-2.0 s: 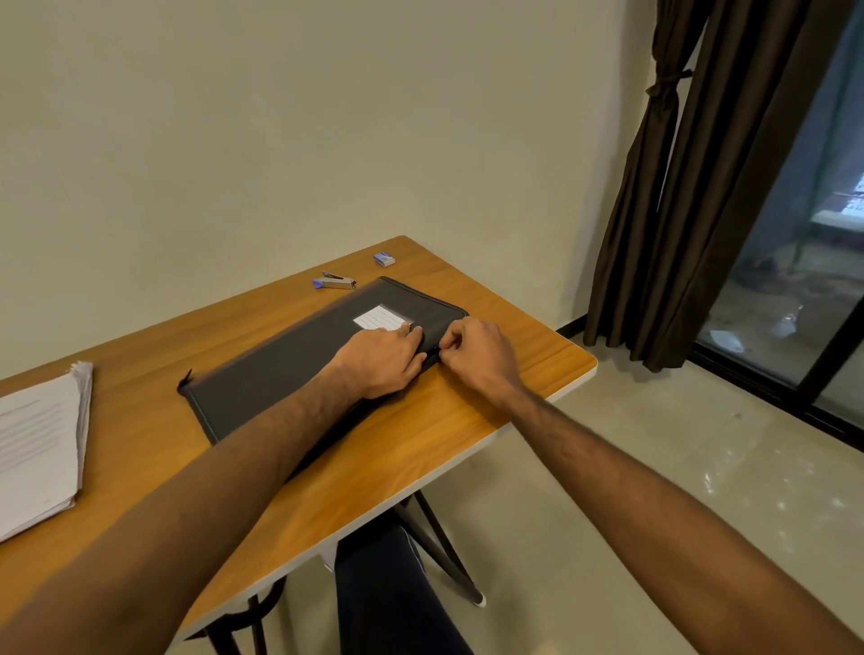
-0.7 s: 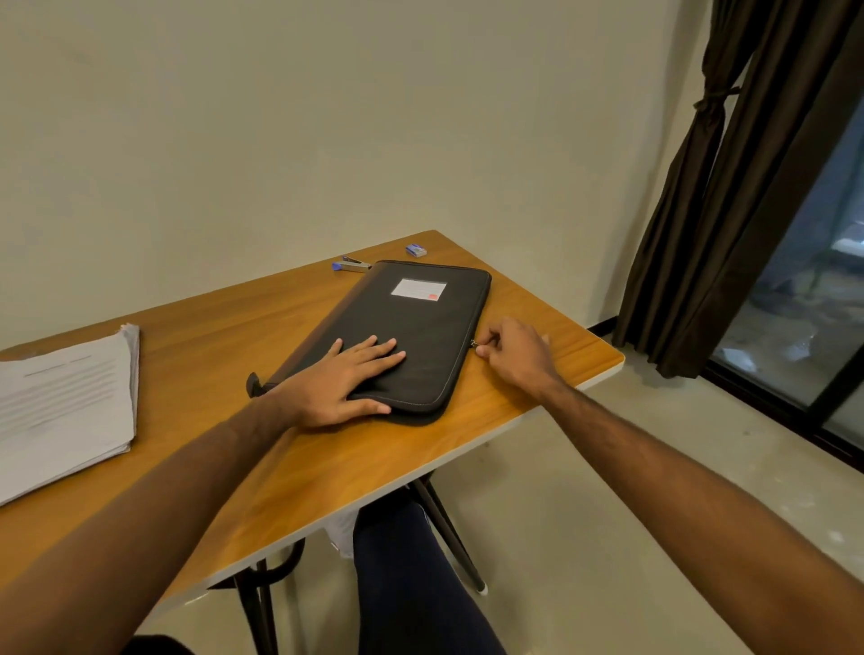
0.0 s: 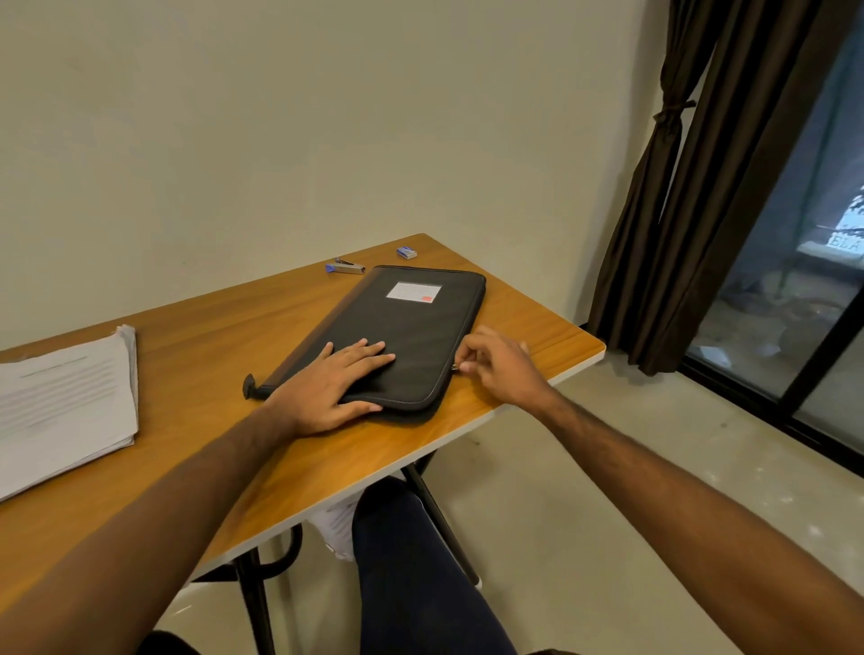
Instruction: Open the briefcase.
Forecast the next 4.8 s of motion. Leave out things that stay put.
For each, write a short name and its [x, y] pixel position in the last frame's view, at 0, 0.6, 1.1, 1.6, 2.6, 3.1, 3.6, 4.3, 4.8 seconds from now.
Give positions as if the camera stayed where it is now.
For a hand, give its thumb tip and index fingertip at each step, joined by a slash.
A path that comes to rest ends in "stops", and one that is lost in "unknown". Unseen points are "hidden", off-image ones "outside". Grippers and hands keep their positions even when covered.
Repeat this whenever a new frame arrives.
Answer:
black zippered briefcase: [381, 340] [383, 344] [379, 353] [311, 351] [284, 347] [281, 344] [286, 346] [285, 351] [292, 351]
left hand: [380, 399]/[392, 351] [373, 386]/[381, 355] [341, 357]/[313, 337] [260, 381]/[232, 365] [351, 388]/[340, 352] [348, 368]/[341, 350] [351, 359]/[344, 348] [329, 353]/[322, 367] [238, 376]/[221, 370]
right hand: [461, 366]/[457, 366] [453, 358]/[460, 360] [434, 328]/[460, 321] [363, 330]/[366, 311] [391, 359]/[397, 354] [378, 360]/[392, 363] [351, 386]/[350, 380] [251, 443]/[269, 457] [353, 344]/[369, 331]

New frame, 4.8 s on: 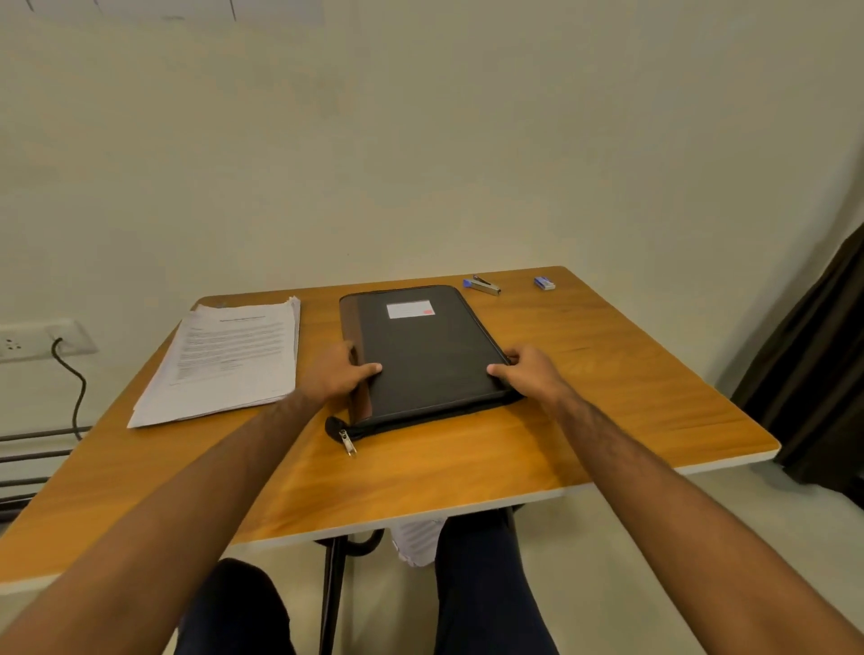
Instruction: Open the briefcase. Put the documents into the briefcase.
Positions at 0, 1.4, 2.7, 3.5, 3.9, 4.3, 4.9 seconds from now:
black zippered briefcase: [423, 354] [518, 364] [471, 383] [471, 383] [471, 383] [471, 383] [469, 403]
batch of printed documents: [229, 358] [229, 358] [232, 356] [264, 336] [296, 301] [409, 306] [521, 348]
left hand: [381, 366]/[366, 356] [345, 258]/[339, 258] [180, 377]/[156, 363] [187, 360]/[172, 354] [221, 286]/[240, 285] [361, 290]/[368, 282] [446, 346]/[439, 328]
right hand: [488, 364]/[503, 355] [330, 306]/[355, 276] [260, 360]/[276, 353] [319, 325]/[316, 314] [346, 313]/[361, 301] [447, 312]/[441, 296] [558, 336]/[560, 334]

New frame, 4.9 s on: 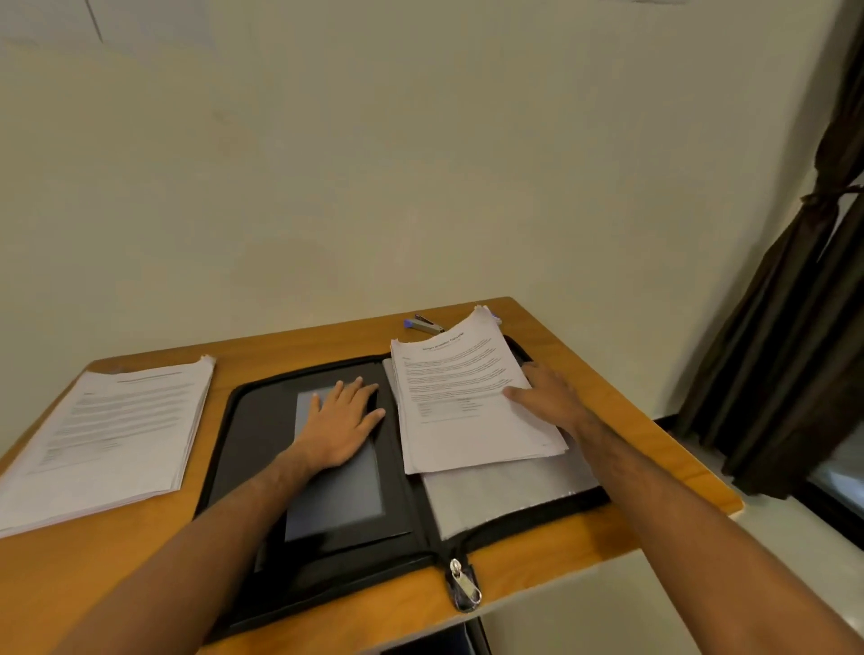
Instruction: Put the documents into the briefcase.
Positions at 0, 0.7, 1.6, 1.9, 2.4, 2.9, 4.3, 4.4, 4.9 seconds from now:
black zippered briefcase: [405, 479] [370, 521] [368, 500] stops
batch of printed documents: [466, 398] [464, 441] [487, 290] [490, 283] [446, 308] [437, 314] [430, 346] stops
left hand: [379, 408]/[372, 385] [375, 415]/[366, 415] [432, 386]/[437, 372] [438, 388]/[448, 364] [442, 366]/[444, 350] [372, 354]/[367, 338] [378, 366]/[360, 343] [374, 367]/[359, 344] [457, 354]/[456, 355]
right hand: [502, 388]/[507, 381] [501, 412]/[496, 398] [479, 328]/[485, 306] [480, 325]/[496, 296] [462, 338]/[461, 315] [462, 338]/[457, 318] [460, 355]/[451, 336] [458, 353]/[450, 337] [455, 347]/[449, 332]

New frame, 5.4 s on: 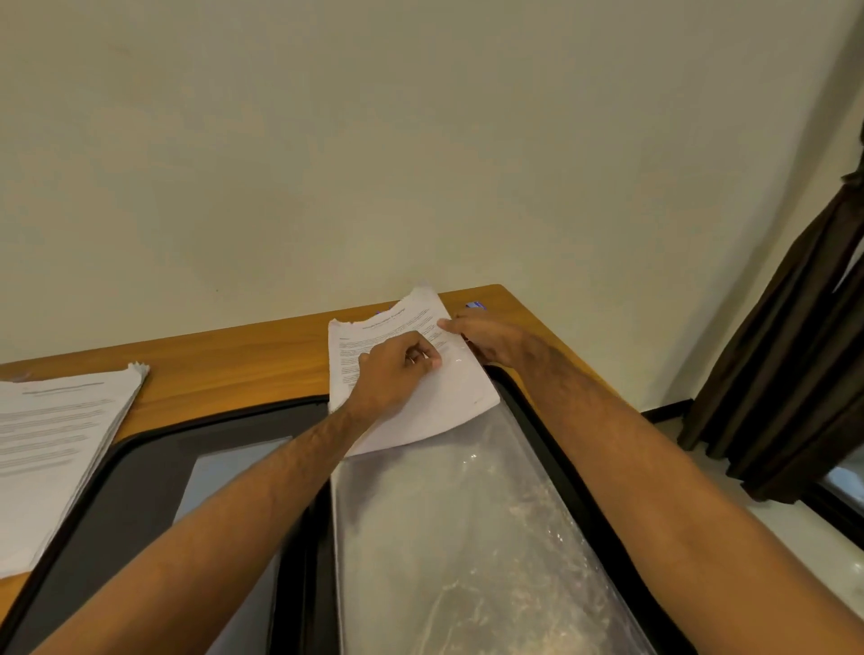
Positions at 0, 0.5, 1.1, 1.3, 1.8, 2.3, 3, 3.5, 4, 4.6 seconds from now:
batch of printed documents: [408, 378] [415, 407] [420, 428] [419, 428] [427, 449] [441, 483] [466, 538] [464, 530] [317, 564] [229, 599]
left hand: [437, 356]/[435, 358] [438, 354]/[435, 359] [408, 361]/[414, 363] [407, 362]/[411, 364] [411, 374]/[407, 377] [396, 376]/[391, 373] [397, 382]/[390, 386] [375, 387]/[376, 370] [178, 342]/[260, 381] [71, 488]/[88, 460]
right hand: [438, 327]/[435, 335] [440, 335]/[443, 340] [434, 330]/[440, 336] [435, 337]/[436, 300] [416, 329]/[418, 318] [428, 356]/[417, 357] [422, 347]/[430, 377] [472, 407]/[466, 404] [195, 330]/[235, 364] [126, 568]/[148, 504]

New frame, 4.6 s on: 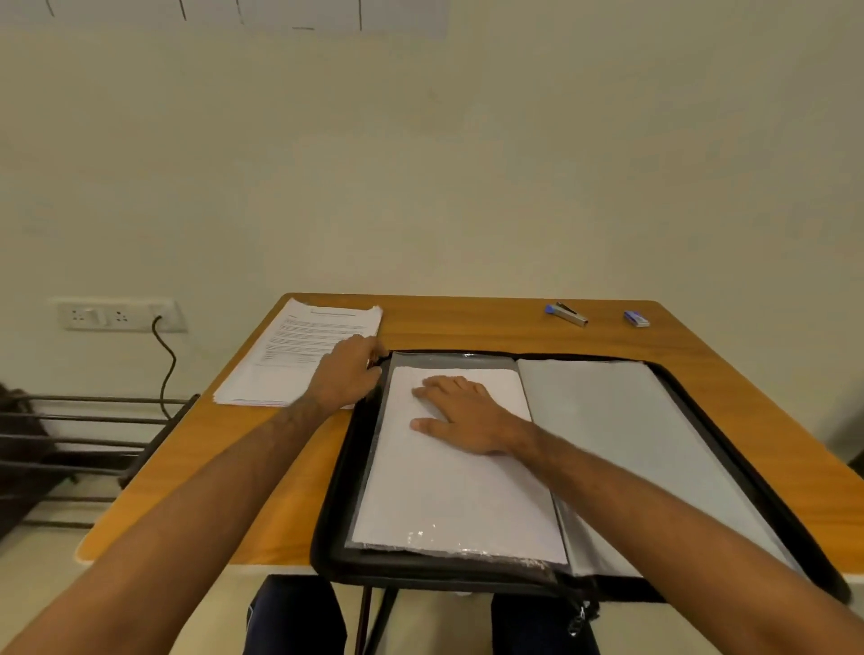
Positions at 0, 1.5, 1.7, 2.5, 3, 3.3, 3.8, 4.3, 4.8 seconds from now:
batch of printed documents: [459, 462] [463, 444] stops
batch of printed documents: [300, 351] [354, 295] [403, 294] [612, 287] [630, 285] [640, 279] [631, 278] [637, 275] [631, 283]
left hand: [378, 366]/[384, 353] [297, 312]/[297, 298] [351, 304]/[350, 290] [553, 342]/[562, 345] [578, 370]/[578, 355] [576, 365]/[584, 347] [578, 355]/[584, 356] [586, 362]/[595, 360] [597, 359]/[601, 354]
right hand: [416, 417]/[415, 389] [377, 283]/[387, 266] [423, 281]/[424, 262] [657, 305]/[657, 293] [665, 309]/[669, 298] [666, 301]/[678, 294] [655, 300]/[670, 293] [656, 298]/[675, 289] [647, 311]/[672, 294]

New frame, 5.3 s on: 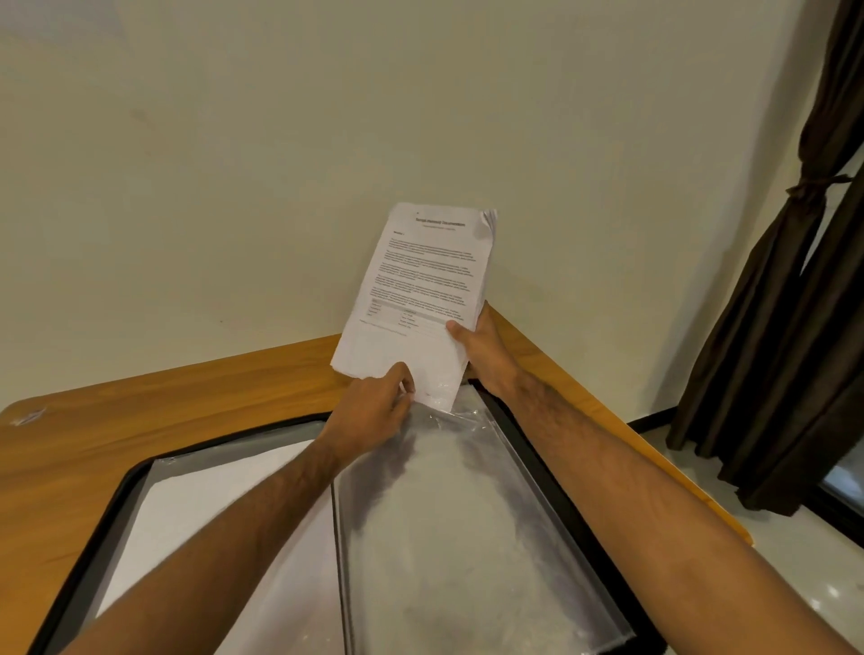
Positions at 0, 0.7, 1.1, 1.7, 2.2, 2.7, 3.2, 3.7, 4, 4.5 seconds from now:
batch of printed documents: [421, 300] [397, 313] [398, 309] [396, 308] [388, 307] [405, 297] [405, 304] [407, 315] [408, 332] [389, 312]
left hand: [409, 393]/[409, 387] [338, 406]/[347, 407] [326, 395]/[331, 382] [340, 395]/[326, 367] [337, 401]/[329, 370] [388, 408]/[386, 397] [362, 411]/[354, 412] [348, 412]/[348, 411] stops
right hand: [443, 326]/[454, 302] [426, 332]/[430, 311] [430, 329]/[429, 310] [426, 329]/[424, 300] [418, 318]/[417, 289] [431, 317]/[433, 285] [433, 325]/[433, 294] [436, 336]/[432, 310] [441, 350]/[431, 322] [419, 334]/[424, 305]

